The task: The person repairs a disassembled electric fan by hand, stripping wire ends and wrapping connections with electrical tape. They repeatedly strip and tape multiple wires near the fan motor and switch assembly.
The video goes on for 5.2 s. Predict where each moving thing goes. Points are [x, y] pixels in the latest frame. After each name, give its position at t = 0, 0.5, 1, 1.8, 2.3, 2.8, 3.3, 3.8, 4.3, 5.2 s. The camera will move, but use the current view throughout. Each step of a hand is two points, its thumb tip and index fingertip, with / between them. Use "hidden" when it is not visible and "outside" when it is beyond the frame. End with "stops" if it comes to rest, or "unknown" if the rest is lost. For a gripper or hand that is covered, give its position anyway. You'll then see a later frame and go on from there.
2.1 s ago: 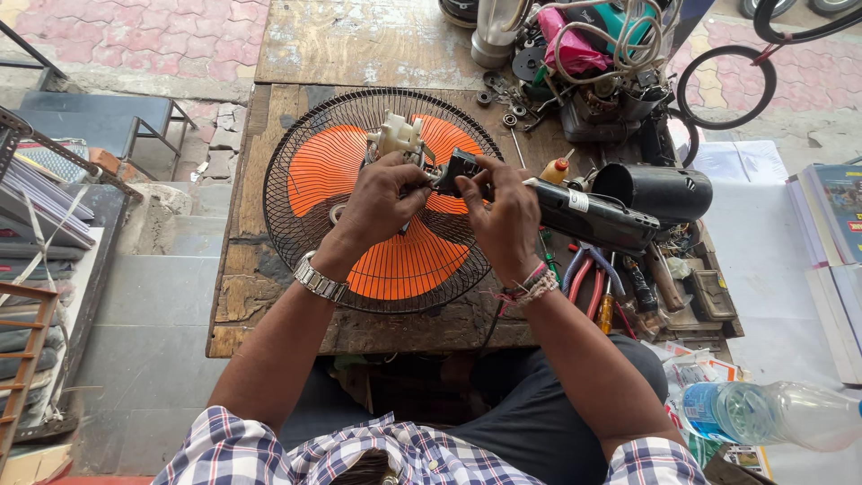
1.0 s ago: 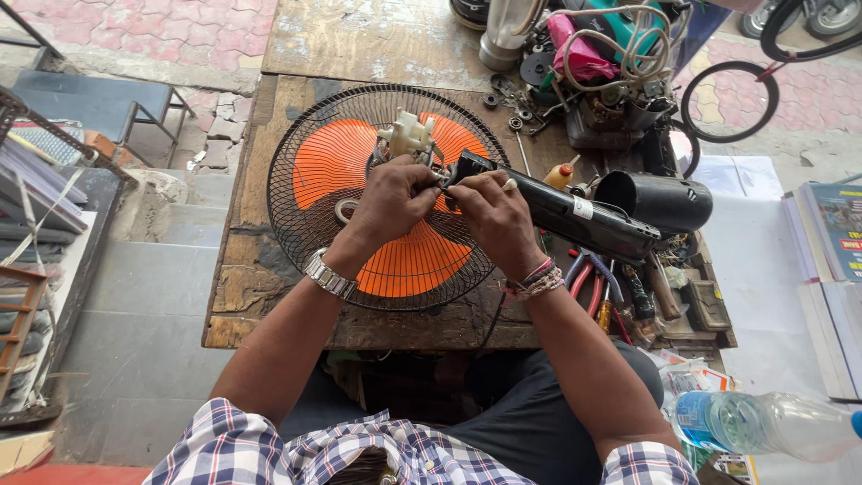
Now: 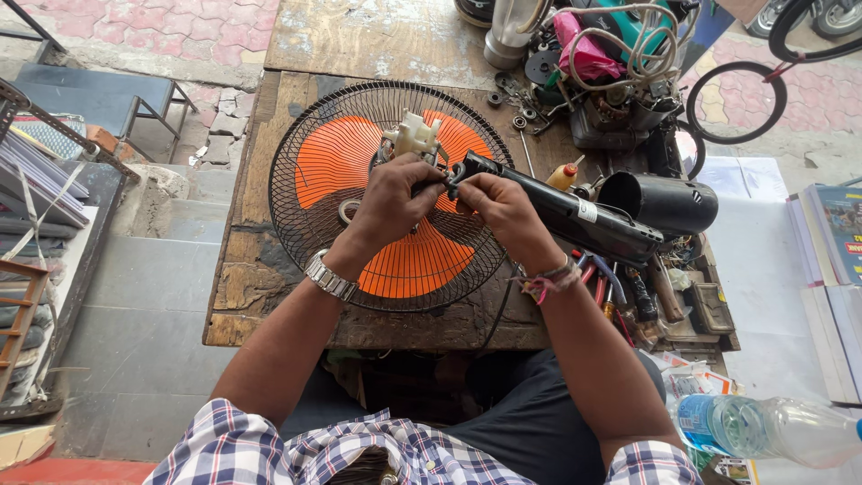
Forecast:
fan motor wires: [450, 182] [449, 183] [449, 183] [445, 183] [447, 185] [428, 190] stops
left hand: [441, 188]/[440, 183] [439, 195]/[444, 185] [439, 190]/[441, 178] [440, 188]/[442, 181] [440, 191]/[443, 183] [527, 355]/[550, 323] outside unknown
right hand: [459, 189]/[452, 192] [453, 194]/[451, 177] [456, 194]/[460, 186] [449, 207]/[456, 190] [452, 191]/[454, 184] [459, 191]/[460, 184] [517, 202]/[524, 180] [502, 212]/[513, 183] [504, 223]/[512, 202] [468, 247]/[470, 236]

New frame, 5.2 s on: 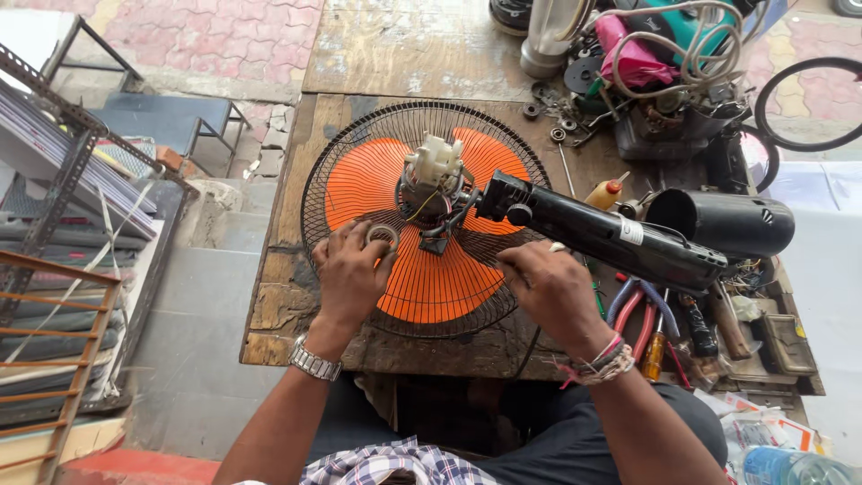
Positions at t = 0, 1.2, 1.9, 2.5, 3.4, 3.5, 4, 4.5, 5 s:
roll of electrical tape: [381, 238] [425, 271] [389, 259] hidden hidden hidden hidden [447, 364] [406, 318]
strip of black tape: hidden hidden [451, 257] [462, 243] hidden hidden hidden hidden hidden
left hand: [395, 257]/[384, 244] [434, 291]/[425, 284] [410, 260]/[397, 241] [434, 272]/[422, 267] [417, 253]/[408, 261] [419, 264]/[408, 267] [466, 310]/[464, 297] [482, 382]/[484, 375] [400, 254]/[395, 250]
right hand: [501, 269]/[502, 258] [463, 294]/[465, 289] [502, 256]/[497, 258] [450, 293]/[491, 223] [490, 323]/[493, 264] [473, 307]/[480, 252] [461, 308]/[456, 283] [493, 387]/[504, 386] [489, 329]/[489, 281]

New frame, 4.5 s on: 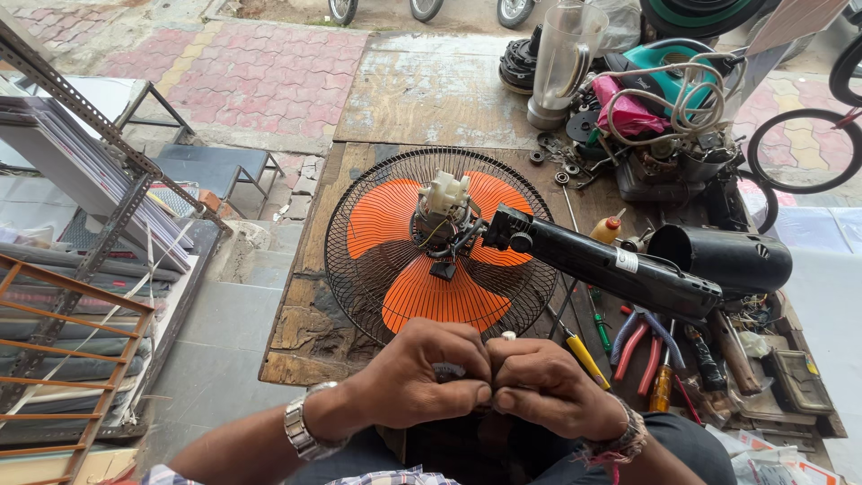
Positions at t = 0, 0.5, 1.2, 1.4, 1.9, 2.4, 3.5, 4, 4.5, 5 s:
roll of electrical tape: [448, 370] [417, 336] [377, 291] stops
strip of black tape: hidden hidden hidden [508, 239] [507, 237] [506, 229] [503, 227] [512, 228] [508, 225] [520, 223]
fan motor wires: [466, 242] [466, 242] [469, 239] [483, 234] [477, 221] [476, 215] [487, 229] [485, 227] [490, 232] [504, 229]
left hand: [484, 398]/[486, 393] [413, 284]/[409, 279] [456, 251]/[460, 241] [486, 243]/[482, 235] [461, 185]/[454, 189] [454, 190]/[452, 190] [487, 221]/[486, 221] [476, 195]/[477, 203] [490, 221]/[494, 217] [500, 236]/[508, 212]
right hand: [496, 406]/[508, 408] [494, 354]/[495, 307] [483, 294]/[524, 233] [479, 267]/[533, 209] [478, 258]/[520, 211] [483, 248]/[514, 203] [489, 240]/[527, 192] [495, 241]/[526, 205] [497, 239]/[536, 200] [508, 236]/[548, 197]

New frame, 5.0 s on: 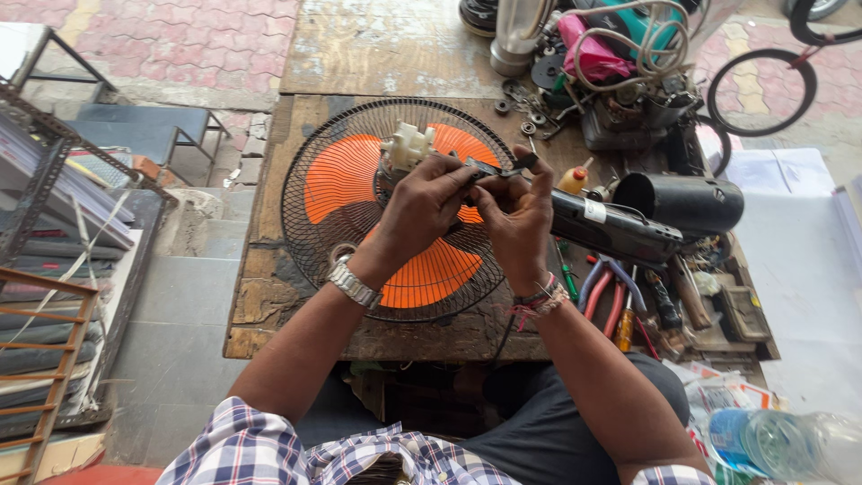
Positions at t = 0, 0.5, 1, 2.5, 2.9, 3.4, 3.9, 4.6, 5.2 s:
strip of black tape: [488, 178] [494, 176] [493, 176] [477, 189] [473, 189] [482, 192] [478, 191] [480, 192] hidden
fan motor wires: [473, 185] [481, 181] [482, 184] [471, 194] [467, 196] [478, 197] [475, 196] [476, 198] [435, 188]
left hand: [469, 193]/[475, 166] [480, 198]/[482, 180] [478, 197]/[480, 183] [467, 190]/[468, 191] [467, 176]/[470, 180] [477, 201]/[481, 190] [473, 198]/[475, 189] [472, 195]/[479, 190] [413, 157]/[417, 154]
right hand: [476, 192]/[516, 149] [484, 186]/[517, 148] [491, 185]/[519, 148] [477, 199]/[498, 169] [472, 205]/[495, 186] [493, 198]/[524, 166] [488, 201]/[515, 168] [489, 201]/[516, 168] [487, 209]/[507, 175]

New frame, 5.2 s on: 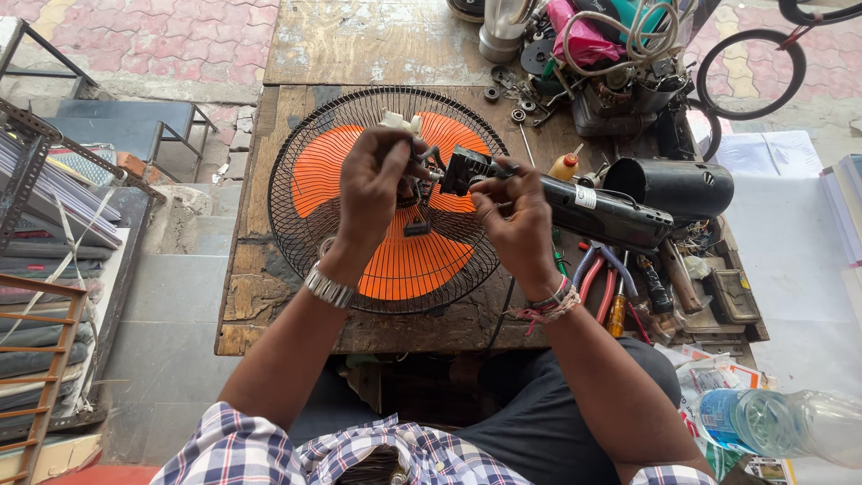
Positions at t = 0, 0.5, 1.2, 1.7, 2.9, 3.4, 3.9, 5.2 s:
fan motor wires: [426, 178] [429, 190] [436, 197] [435, 185] [440, 184] stops
left hand: [402, 148]/[406, 144] [418, 233]/[406, 196] [434, 234]/[430, 190] [438, 223]/[433, 163] [429, 192]/[432, 179] [436, 187]/[438, 180] [431, 197]/[435, 185] [436, 189]/[437, 186]
right hand: [478, 198]/[498, 163] [451, 220]/[469, 178] [440, 209]/[461, 167] [433, 206]/[455, 167] [449, 191]/[474, 162] [470, 231]/[481, 172] [455, 189]/[464, 164] [456, 195]/[465, 151]

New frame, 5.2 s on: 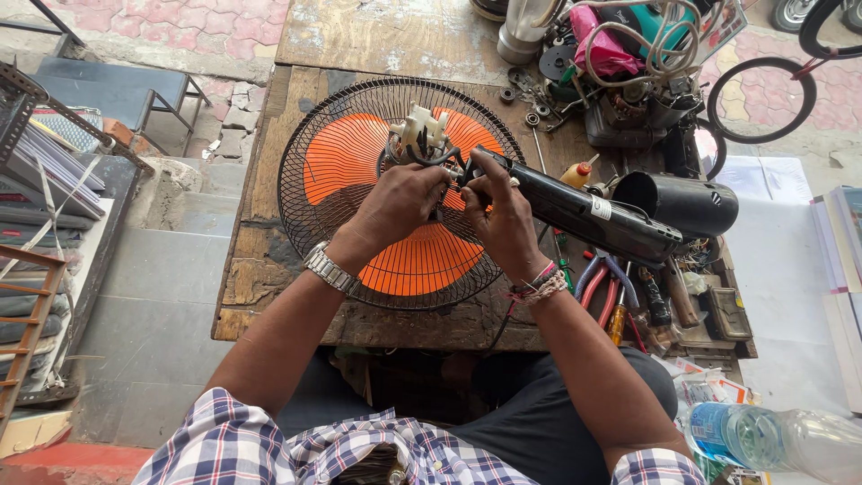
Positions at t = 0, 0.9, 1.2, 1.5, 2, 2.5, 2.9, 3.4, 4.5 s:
right hand: [466, 194]/[481, 151] [476, 188]/[477, 161] [469, 185]/[480, 143] [474, 182]/[490, 134] [460, 183]/[481, 131] [461, 183]/[520, 121] [451, 189]/[448, 176] [451, 186]/[462, 187] [464, 166]/[465, 171]

